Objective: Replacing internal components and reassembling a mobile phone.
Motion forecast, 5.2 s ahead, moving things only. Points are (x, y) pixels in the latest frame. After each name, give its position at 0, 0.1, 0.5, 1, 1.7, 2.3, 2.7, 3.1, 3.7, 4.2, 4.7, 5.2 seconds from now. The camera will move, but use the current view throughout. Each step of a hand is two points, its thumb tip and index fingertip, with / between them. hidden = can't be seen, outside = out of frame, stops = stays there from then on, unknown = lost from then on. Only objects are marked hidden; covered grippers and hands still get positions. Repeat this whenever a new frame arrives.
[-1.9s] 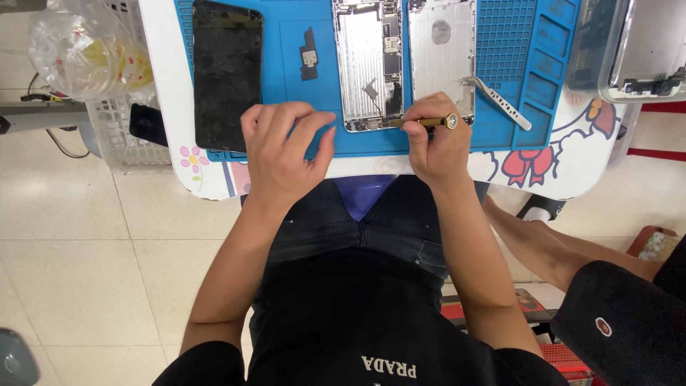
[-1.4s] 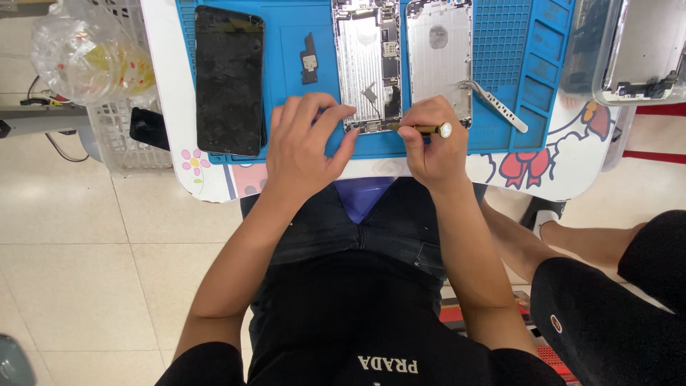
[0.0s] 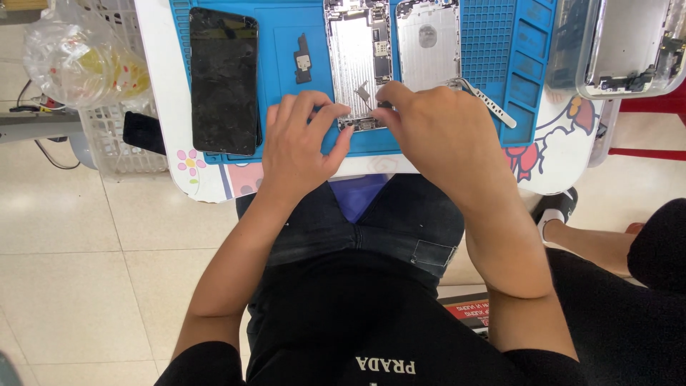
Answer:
gold precision screwdriver: hidden hidden hidden hidden hidden hidden hidden hidden (391, 126) (444, 103) (414, 104) (414, 108)
small black speaker module: (302, 61) (302, 61) (302, 61) (302, 61) (297, 52) (294, 46) stops
left hand: (348, 130)/(344, 110) (348, 131)/(344, 111) (350, 131)/(346, 113) (350, 131)/(344, 110) (347, 128)/(324, 94) (346, 127)/(334, 98) (344, 126)/(332, 97) (343, 125)/(333, 100) (340, 126)/(335, 102) (354, 137)/(361, 116) (361, 133)/(365, 110) (363, 135)/(365, 112)
right hand: (380, 116)/(390, 104) (378, 126)/(371, 97) (383, 133)/(380, 104) (376, 131)/(385, 111) (377, 123)/(388, 110) (379, 135)/(388, 122) (383, 133)/(381, 118) (374, 129)/(382, 118) (386, 132)/(394, 128) (434, 98)/(439, 98) (398, 102)/(403, 100) (392, 107)/(403, 102)

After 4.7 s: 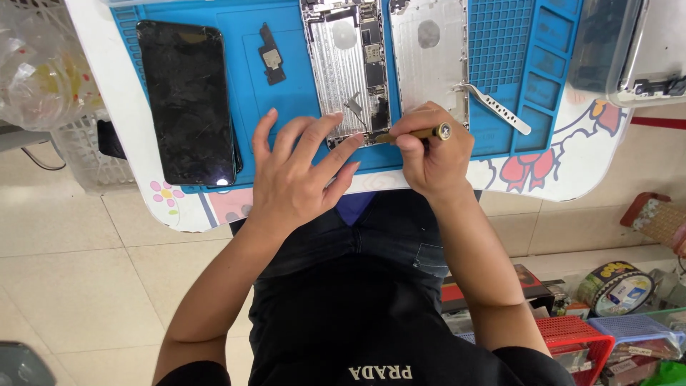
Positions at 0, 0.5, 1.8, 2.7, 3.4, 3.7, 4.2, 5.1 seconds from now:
gold precision screwdriver: (413, 134) (413, 140) hidden hidden hidden hidden (427, 135) (444, 136)
left hand: (354, 164)/(357, 139) (356, 165)/(357, 139) (350, 167)/(349, 149) (347, 166)/(348, 152) (347, 168)/(352, 147) stops
right hand: (393, 135)/(400, 127) (387, 142)/(400, 131) (366, 158)/(363, 148) (376, 156)/(358, 136) (371, 150)/(386, 142) (384, 151)/(399, 148) (414, 137)/(416, 125) (426, 140)/(435, 125)

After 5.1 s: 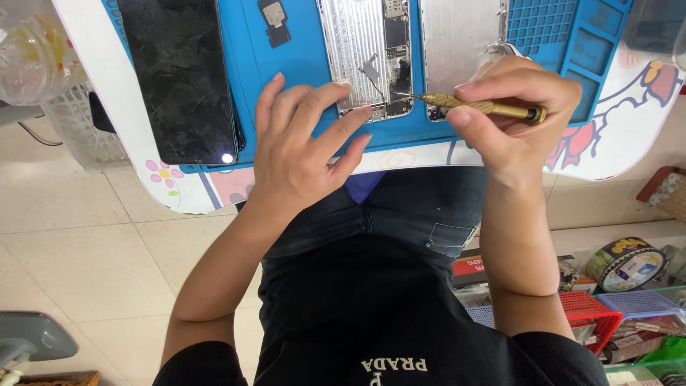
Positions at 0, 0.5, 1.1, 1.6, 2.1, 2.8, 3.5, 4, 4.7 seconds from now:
gold precision screwdriver: (477, 106) (462, 95) (428, 110) (394, 138) hidden hidden hidden (417, 140) (427, 129)
right hand: (455, 110)/(467, 92) (445, 92)/(442, 91) (394, 113)/(408, 102) (379, 144)/(377, 106) (377, 132)/(408, 131) (374, 147)/(361, 112) (364, 152)/(355, 126) (400, 151)/(409, 137) (399, 130)/(403, 122)

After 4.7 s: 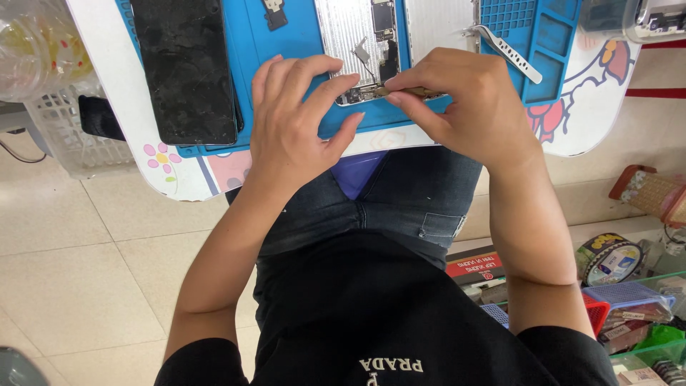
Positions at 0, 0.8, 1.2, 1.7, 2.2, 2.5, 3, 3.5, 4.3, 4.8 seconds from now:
gold precision screwdriver: (418, 93) (411, 91) (433, 86) (432, 95) (430, 83) (433, 89) (430, 71) (429, 73) (425, 79) (418, 121)
left hand: (358, 116)/(351, 81) (347, 103)/(340, 92) (302, 83)/(296, 80) (299, 71)/(289, 58) (318, 94)/(316, 62) (353, 115)/(358, 91) (355, 108)/(356, 80) (370, 99)/(358, 84) (368, 105)/(352, 89) (366, 102)/(356, 91)
right hand: (392, 97)/(395, 88) (385, 102)/(383, 84) (413, 88)/(416, 78) (411, 94)/(415, 82) (441, 72)/(441, 70) (413, 89)/(425, 78) (412, 69)/(417, 66) (405, 70)/(412, 70) (401, 78)/(410, 75) (387, 117)/(392, 96)

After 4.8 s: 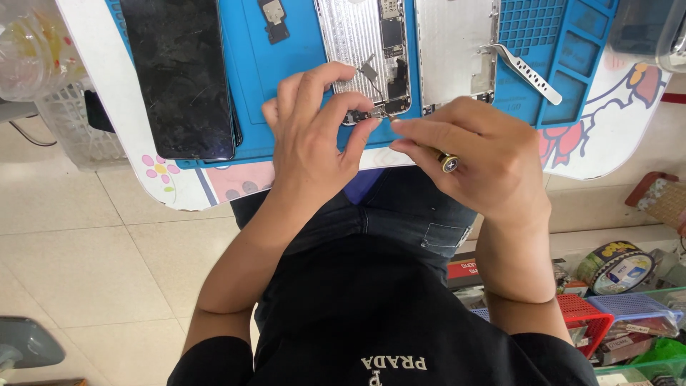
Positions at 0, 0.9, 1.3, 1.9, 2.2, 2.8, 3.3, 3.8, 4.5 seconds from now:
gold precision screwdriver: (429, 150) hidden hidden (401, 112) (439, 110) (459, 110) (459, 110) (463, 81) (468, 80)
small metal bracket: (374, 112) (375, 115) (374, 115) (376, 116) (376, 115) (381, 108) (383, 106) (374, 107) (288, 91)
left hand: (376, 122)/(366, 111) (377, 126)/(366, 115) (378, 127)/(366, 116) (378, 127)/(366, 116) (377, 127)/(368, 121) (375, 118)/(367, 117) (376, 117)/(367, 115) (373, 113)/(364, 114) (284, 102)/(275, 105)
right hand: (396, 143)/(403, 124) (399, 136)/(406, 124) (407, 132)/(402, 124) (407, 133)/(415, 119) (432, 124)/(435, 106) (452, 119)/(452, 107) (447, 114)/(449, 103) (472, 94)/(472, 87) (509, 84)/(514, 69)

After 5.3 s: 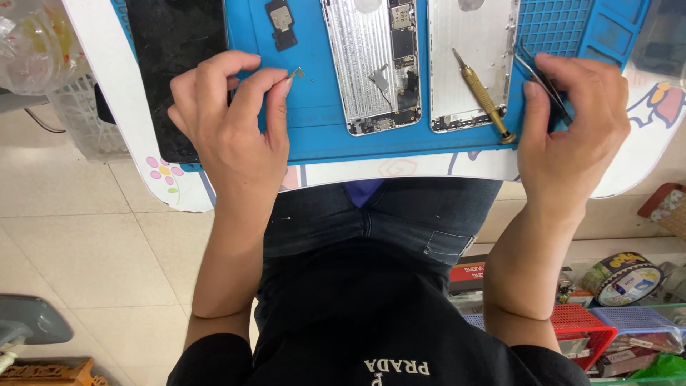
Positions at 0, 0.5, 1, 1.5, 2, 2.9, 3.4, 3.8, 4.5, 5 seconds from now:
gold precision screwdriver: (481, 95) (481, 95) (481, 95) (476, 122) (455, 105) (434, 113) (425, 116) (445, 119) (434, 121) (463, 109)
curved metal tweezers: (544, 86) (469, 113) (530, 59) (544, 70) stops
left hand: (288, 86)/(279, 83) (350, 130)/(354, 115) (352, 125)/(360, 111) (357, 126)/(362, 112) (355, 129)/(357, 114) (373, 143)/(349, 114) (363, 130)/(351, 124) (320, 103)/(307, 96) (323, 114)/(298, 90) (359, 146)/(356, 141)
right hand: (538, 103)/(543, 80) (474, 115)/(477, 109) (477, 92)/(498, 78) (467, 116)/(488, 109) (467, 93)/(454, 96) (445, 107)/(434, 99) (433, 110)/(423, 102) (464, 128)/(445, 109) (455, 124)/(439, 110) (489, 142)/(473, 108)

